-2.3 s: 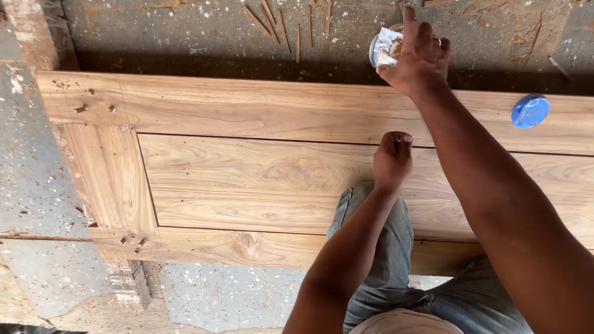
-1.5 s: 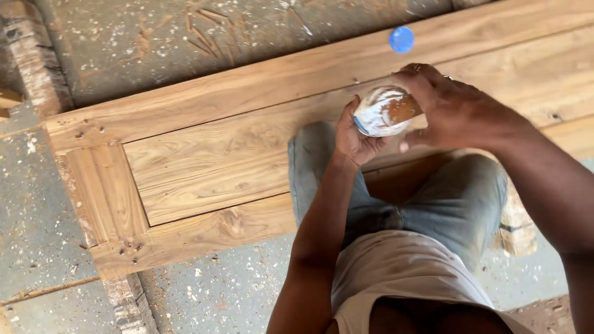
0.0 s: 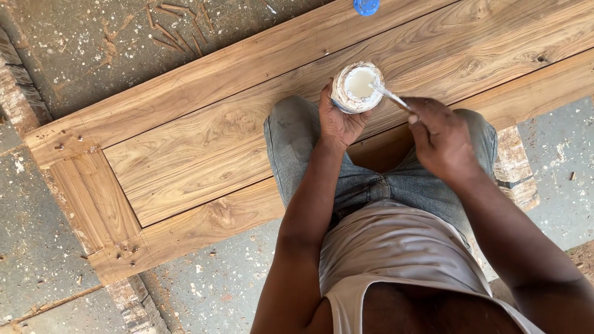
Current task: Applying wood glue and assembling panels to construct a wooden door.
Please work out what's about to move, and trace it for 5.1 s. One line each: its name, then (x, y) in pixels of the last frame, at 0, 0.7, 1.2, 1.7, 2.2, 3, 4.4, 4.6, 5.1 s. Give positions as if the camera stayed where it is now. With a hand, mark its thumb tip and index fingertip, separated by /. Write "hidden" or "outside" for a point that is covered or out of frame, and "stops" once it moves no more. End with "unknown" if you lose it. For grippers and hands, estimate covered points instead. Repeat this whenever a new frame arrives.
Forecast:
white glue jar: (356, 89) (363, 89) (365, 92) (366, 95) (365, 92) (351, 88) (366, 87) (369, 83) (345, 86)
glue-covered flat scraper: (394, 97) (389, 127) (423, 110) (401, 87) (418, 99) (423, 97) (405, 85) (422, 87) (431, 46)
left hand: (327, 79)/(358, 77) (329, 82)/(358, 77) (332, 80)/(362, 75) (336, 80)/(364, 78) (333, 78)/(362, 77) (320, 81)/(350, 75) (335, 74)/(369, 60) (337, 74)/(368, 63) (311, 85)/(337, 69)
right hand: (410, 114)/(405, 102) (422, 139)/(404, 126) (446, 121)/(432, 112) (436, 101)/(407, 90) (446, 111)/(431, 97) (434, 120)/(433, 97) (412, 115)/(407, 87) (446, 107)/(434, 94) (442, 63)/(438, 66)

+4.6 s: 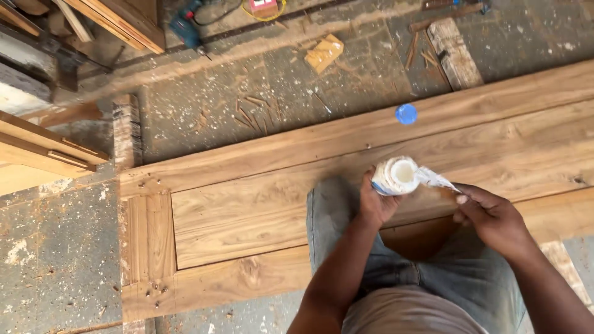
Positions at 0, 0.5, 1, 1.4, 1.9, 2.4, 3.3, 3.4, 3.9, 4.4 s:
white glue jar: (394, 176) (374, 176) (374, 181) (364, 179) (364, 165) (371, 162) (372, 170) (371, 167) (367, 159) (373, 159)
blue jar lid: (406, 114) (406, 114) (375, 58) (390, 67) (431, 115) (445, 136) (456, 137) (454, 134) (381, 103) (344, 95)
glue-covered flat scraper: (438, 183) (446, 154) (379, 100) (374, 107) (395, 157) (396, 153) (398, 165) (398, 162) (392, 147) (392, 150)
left hand: (368, 166)/(394, 161) (346, 172)/(368, 163) (350, 171)/(366, 165) (343, 168)/(358, 163) (349, 155)/(369, 153) (358, 149)/(376, 150) (367, 150)/(385, 154) (368, 146)/(385, 151) (351, 142)/(374, 141) (360, 146)/(369, 141)
right hand: (460, 201)/(450, 189) (455, 167)/(453, 169) (378, 113)/(389, 98) (373, 114)/(385, 102) (393, 174)/(393, 142) (394, 169)/(401, 137) (397, 180)/(401, 145) (395, 177)/(401, 140) (387, 163)/(391, 127) (377, 160)/(395, 135)

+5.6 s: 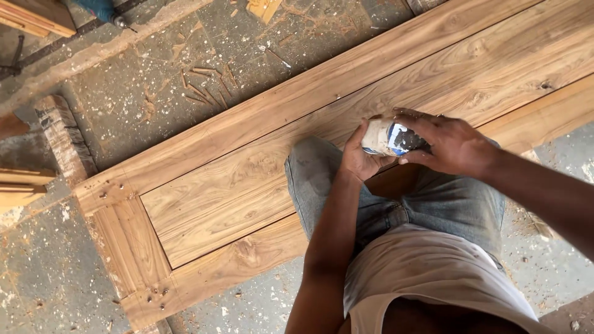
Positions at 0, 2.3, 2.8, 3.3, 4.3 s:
white glue jar: (381, 137) outside hidden hidden hidden
left hand: (360, 122)/(385, 119) outside unknown
right hand: (403, 163)/(396, 116) (434, 140)/(441, 140) (435, 147)/(440, 146) (433, 159)/(436, 157) (461, 134)/(453, 135)

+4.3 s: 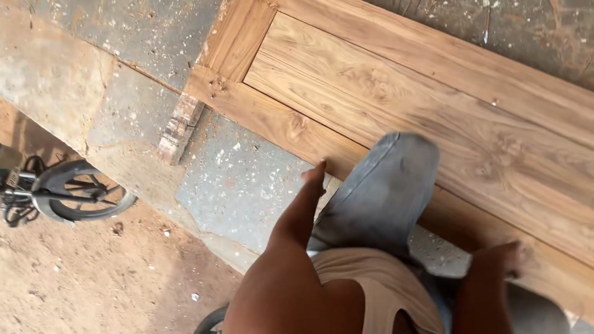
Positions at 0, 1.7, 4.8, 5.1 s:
wooden panel door: (464, 148) outside hidden hidden
left hand: (325, 159)/(308, 174) outside unknown
right hand: (571, 230)/(556, 225) outside unknown

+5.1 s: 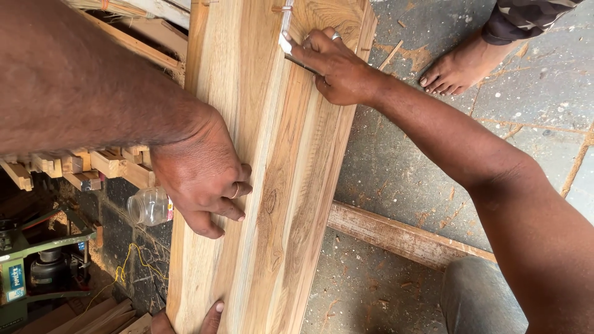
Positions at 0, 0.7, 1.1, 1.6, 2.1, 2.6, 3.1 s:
wooden panel door: hidden (254, 259) (254, 256) (262, 276) (261, 255) (266, 247) (246, 327)
right hand: (321, 75)/(288, 43) (306, 90)/(283, 64) (362, 99)/(360, 71) (356, 50)/(361, 3) (354, 59)/(354, 17) (361, 185)/(351, 164) (374, 230)/(365, 225)

